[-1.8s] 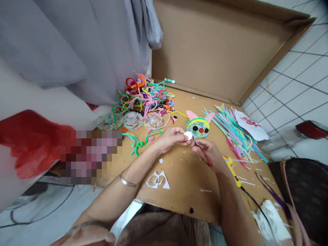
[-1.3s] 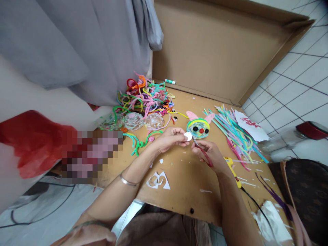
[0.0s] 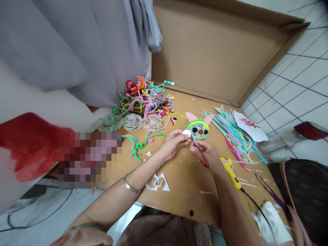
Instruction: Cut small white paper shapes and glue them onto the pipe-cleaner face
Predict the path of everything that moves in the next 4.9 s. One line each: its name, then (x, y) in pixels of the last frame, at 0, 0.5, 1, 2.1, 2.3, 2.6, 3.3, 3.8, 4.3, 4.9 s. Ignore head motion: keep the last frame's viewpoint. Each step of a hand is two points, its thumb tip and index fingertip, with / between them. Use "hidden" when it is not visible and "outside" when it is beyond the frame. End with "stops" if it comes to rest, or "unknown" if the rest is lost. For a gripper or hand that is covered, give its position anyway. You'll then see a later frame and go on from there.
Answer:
red-handled scissors: (199, 150) (200, 150) (201, 151) (202, 151) (202, 151) (201, 151) (201, 150) (201, 150) (201, 151) (206, 143)
small white paper cutout: (187, 133) (188, 136) (188, 137) (187, 135) (187, 135) (187, 135) (187, 135) (188, 136) (188, 136) (190, 142)
left hand: (190, 136)/(186, 137) (192, 139)/(188, 139) (191, 139)/(187, 140) (190, 138)/(185, 138) (189, 138)/(185, 138) (189, 137)/(184, 137) (188, 137)/(184, 137) (189, 138)/(185, 138) (189, 138)/(185, 137) (189, 145)/(187, 144)
right hand: (188, 149)/(193, 151) (188, 150)/(189, 146) (189, 150)/(192, 150) (189, 151)/(194, 151) (189, 150)/(194, 152) (189, 150)/(194, 152) (190, 149)/(193, 150) (189, 150)/(192, 151) (190, 151)/(194, 152) (194, 145)/(198, 139)

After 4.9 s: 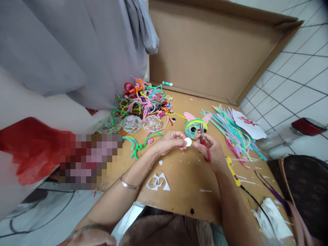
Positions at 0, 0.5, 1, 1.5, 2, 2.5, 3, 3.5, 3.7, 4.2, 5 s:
red-handled scissors: (204, 141) (206, 142) (210, 141) (195, 146) (193, 146) (192, 147) (191, 148) (192, 148) (192, 148) (194, 149) (195, 149)
small white paper cutout: (188, 141) (193, 147) (196, 142) (184, 129) (185, 132) stops
left hand: (188, 144)/(185, 143) (193, 143)/(191, 145) (198, 145)/(195, 145) (186, 131)/(183, 131) (187, 133)/(184, 135) (187, 134)/(184, 136) (188, 135)/(185, 138) (187, 135)/(185, 137) (187, 135)/(184, 137) (188, 134)/(185, 137) (187, 133)/(184, 134)
right hand: (192, 144)/(196, 138) (194, 144)/(199, 138) (198, 141)/(203, 136) (187, 145)/(187, 146) (185, 143)/(184, 146) (183, 144)/(183, 145) (182, 144)/(183, 144) (183, 144)/(186, 148) (184, 143)/(184, 147) (184, 144)/(186, 148) (185, 146)/(189, 150)

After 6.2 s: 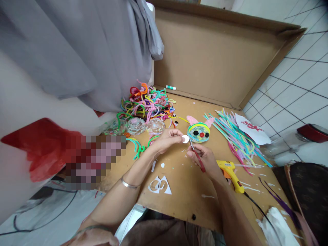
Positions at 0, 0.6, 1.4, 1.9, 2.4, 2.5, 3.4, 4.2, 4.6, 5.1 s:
red-handled scissors: (197, 154) (197, 156) (196, 158) (196, 159) (197, 160) (197, 160) (207, 147) (211, 146) (211, 145) (209, 147)
small white paper cutout: (186, 139) (183, 141) (180, 145) (180, 147) (181, 149) (180, 149) (191, 143) (198, 145) (198, 145) (195, 146)
small white paper circle: hidden hidden hidden hidden hidden hidden hidden (195, 146) (195, 146) (188, 156)
left hand: (185, 141)/(183, 140) (183, 142)/(182, 142) (179, 147)/(179, 146) (179, 148)/(180, 147) (178, 150)/(179, 150) (178, 151)/(179, 150) (193, 144)/(189, 145) (197, 146)/(194, 147) (196, 144)/(194, 144) (191, 150)/(190, 148)
right hand: (186, 153)/(189, 153) (185, 156)/(191, 158) (185, 161)/(191, 163) (185, 162)/(189, 162) (185, 163)/(190, 164) (185, 163)/(190, 164) (193, 150)/(200, 141) (198, 147)/(204, 141) (198, 146)/(205, 141) (196, 148)/(203, 143)

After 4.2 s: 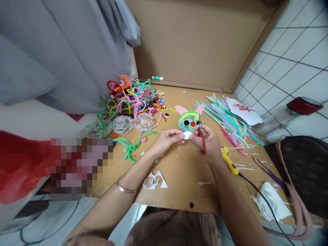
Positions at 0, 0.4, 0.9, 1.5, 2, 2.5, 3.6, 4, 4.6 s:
red-handled scissors: (201, 134) (201, 133) (200, 136) (200, 139) stops
small white paper cutout: (189, 135) (188, 135) (186, 137) (184, 141) (183, 143) (186, 141) stops
small white paper circle: (186, 137) (185, 137) (181, 147) hidden hidden hidden hidden hidden hidden
left hand: (187, 136)/(185, 137) (185, 134)/(185, 134) (183, 141)/(182, 139) (187, 141)/(183, 141) stops
right hand: (188, 137)/(195, 130) (189, 136)/(196, 130) (186, 138)/(193, 132) (187, 140)/(192, 136) stops

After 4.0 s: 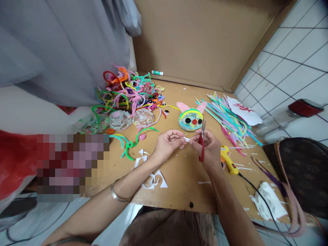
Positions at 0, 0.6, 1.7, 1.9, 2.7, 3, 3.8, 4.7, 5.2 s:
left hand: (188, 141)/(183, 137) (188, 140)/(183, 137) (188, 139)/(182, 140) (188, 139)/(183, 140) (187, 141)/(188, 141) (186, 139)/(185, 140) (188, 140)/(186, 141) (189, 142)/(189, 143) (188, 140)/(189, 143)

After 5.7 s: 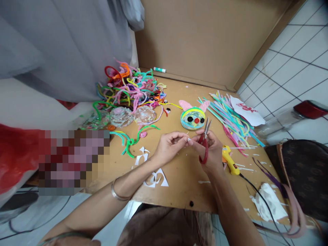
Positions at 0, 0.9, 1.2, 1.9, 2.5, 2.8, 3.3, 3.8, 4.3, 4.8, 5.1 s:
red-handled scissors: (204, 141) (207, 140) (198, 144) (192, 148) (195, 150) (194, 150) (194, 150) (195, 147) (203, 140) stops
small white paper cutout: (189, 139) (190, 139) (182, 132) (181, 131) (182, 132) (182, 133) (181, 132) (182, 133) (188, 138) (189, 141) (189, 141)
left hand: (191, 138)/(190, 143) (192, 142)/(189, 143) (186, 133)/(183, 135) (184, 132)/(181, 134) (185, 133)/(181, 135) (184, 134)/(180, 135) (184, 133)/(180, 135) (185, 133)/(181, 135) (190, 140)/(187, 142) (190, 138)/(191, 140) (191, 141)/(189, 141)
right hand: (188, 141)/(197, 134) (192, 141)/(198, 134) (187, 143)/(189, 136) (182, 149)/(187, 151) (182, 152)/(181, 149) (182, 152)/(184, 149) (182, 150)/(186, 151) (183, 147)/(188, 148) (188, 142)/(193, 136) (192, 141)/(193, 136) (192, 140)/(193, 135)

